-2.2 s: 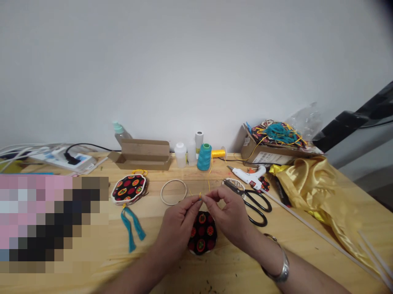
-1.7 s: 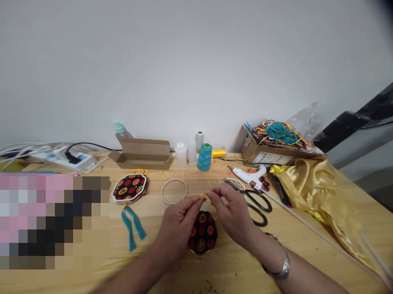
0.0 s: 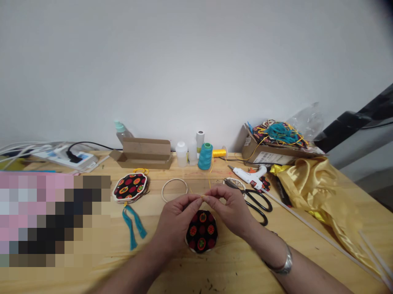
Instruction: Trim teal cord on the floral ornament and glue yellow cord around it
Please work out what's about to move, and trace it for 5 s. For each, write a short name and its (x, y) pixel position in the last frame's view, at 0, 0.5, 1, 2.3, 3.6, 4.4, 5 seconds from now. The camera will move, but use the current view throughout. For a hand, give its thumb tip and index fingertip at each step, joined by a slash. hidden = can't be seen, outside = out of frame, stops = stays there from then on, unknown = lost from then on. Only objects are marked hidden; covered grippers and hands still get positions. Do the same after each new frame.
right hand: (205, 197)/(204, 199) (205, 198)/(203, 199) (205, 197)/(203, 199) (207, 197)/(207, 202) (210, 192)/(211, 198) (211, 190)/(213, 196) (208, 192)/(207, 199)

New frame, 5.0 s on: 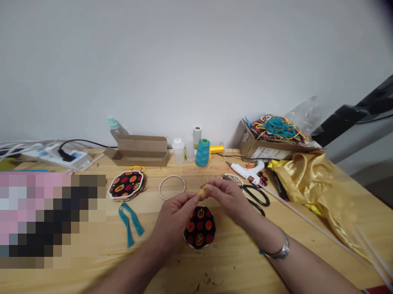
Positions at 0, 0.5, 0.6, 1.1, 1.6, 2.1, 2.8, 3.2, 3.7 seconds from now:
teal tassel with yellow cord loop: (201, 194) (203, 196) (204, 197) (203, 197) (203, 196) (204, 196) (186, 186) stops
left hand: (203, 196)/(207, 198) (203, 198)/(208, 202) (203, 199)/(207, 205) (187, 191)/(191, 181) (202, 200)/(209, 194) (204, 201)/(208, 204) (189, 188)/(192, 190) stops
right hand: (204, 188)/(203, 195) (202, 192)/(204, 197) (204, 191)/(207, 197) (208, 187)/(211, 193) (204, 195)/(207, 200) (206, 192)/(208, 198) (214, 190)/(214, 194) (213, 195)/(213, 199) (221, 177)/(221, 183)

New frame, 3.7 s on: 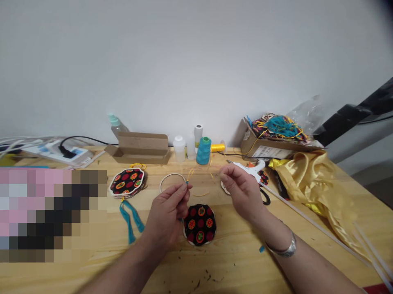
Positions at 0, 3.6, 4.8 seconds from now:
teal tassel with yellow cord loop: (187, 183) (185, 188) (155, 201)
thin yellow thread: (212, 174) (194, 171) (188, 134)
left hand: (190, 184)/(193, 187) (184, 188)/(191, 196) (152, 205)/(160, 206)
right hand: (222, 175)/(222, 181) (216, 157)/(210, 149) (211, 59)/(209, 66)

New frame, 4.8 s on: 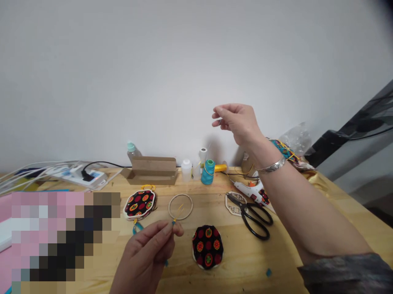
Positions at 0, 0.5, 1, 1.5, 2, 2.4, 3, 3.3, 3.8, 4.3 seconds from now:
teal tassel with yellow cord loop: (173, 223) (177, 237) (183, 249) (185, 241) (186, 234) (197, 215) (196, 209) (191, 206) (195, 210) (206, 222)
thin yellow thread: (200, 163) (194, 204) (205, 188) (214, 182) (206, 195) (226, 184) (225, 186) (225, 187) (227, 183) (228, 185)
left hand: (172, 226)/(177, 227) (176, 241)/(180, 241) (186, 251)/(186, 261) unknown
right hand: (217, 109)/(215, 113) (216, 188)/(192, 193) (211, 181)/(213, 187) (215, 169)/(216, 171) (220, 179)/(214, 174) (202, 212)/(193, 219) (208, 212)/(206, 219) (210, 214)/(207, 218) (206, 213)/(206, 215) (210, 211)/(208, 216)

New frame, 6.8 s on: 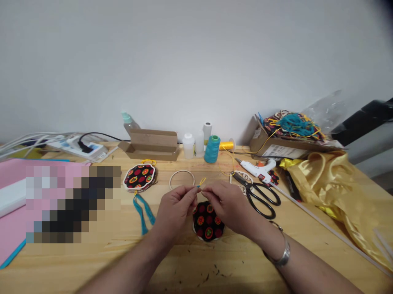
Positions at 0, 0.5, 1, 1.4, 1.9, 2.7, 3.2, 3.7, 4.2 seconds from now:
teal tassel with yellow cord loop: (199, 188) (200, 188) (199, 188) (204, 191) (203, 191) (204, 190) (202, 191) (205, 193) (201, 190)
left hand: (201, 189)/(201, 198) (203, 189)/(203, 199) (201, 189)/(202, 199) (203, 192)/(207, 200) (204, 191)/(207, 192) (201, 196)/(207, 193) (201, 193)/(204, 200) (206, 194)/(205, 207) (201, 192)/(200, 205)
right hand: (206, 193)/(201, 195) (205, 195)/(203, 200) (207, 189)/(205, 190) (206, 186)/(206, 194) (207, 186)/(211, 195) (207, 187)/(211, 196) (208, 189)/(208, 197) (209, 188)/(210, 198) (207, 192)/(203, 197)

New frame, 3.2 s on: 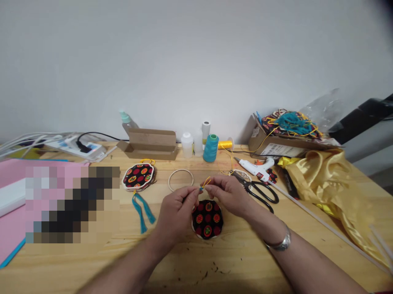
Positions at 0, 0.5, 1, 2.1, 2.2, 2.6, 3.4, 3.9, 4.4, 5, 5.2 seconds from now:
teal tassel with yellow cord loop: (201, 189) (204, 191) (200, 189) (210, 200) (209, 197) (200, 186) (197, 186) (204, 194) (204, 188) (199, 186) (199, 185)
left hand: (199, 191)/(203, 198) (204, 193)/(204, 205) (199, 190)/(198, 203) (207, 199)/(207, 211) (207, 198)/(204, 211) (199, 189)/(198, 199) (196, 187)/(198, 195) (204, 196)/(211, 201) (202, 190)/(203, 201) (198, 187)/(202, 190) (199, 188)/(201, 188)
right hand: (207, 187)/(206, 195) (207, 187)/(209, 196) (206, 191)/(202, 196) (211, 185)/(211, 189) (211, 185)/(210, 189) (206, 188)/(207, 196) (204, 196)/(201, 201) (211, 195)/(209, 198) (207, 186)/(208, 196) (205, 195)/(202, 202) (204, 197)/(206, 206)

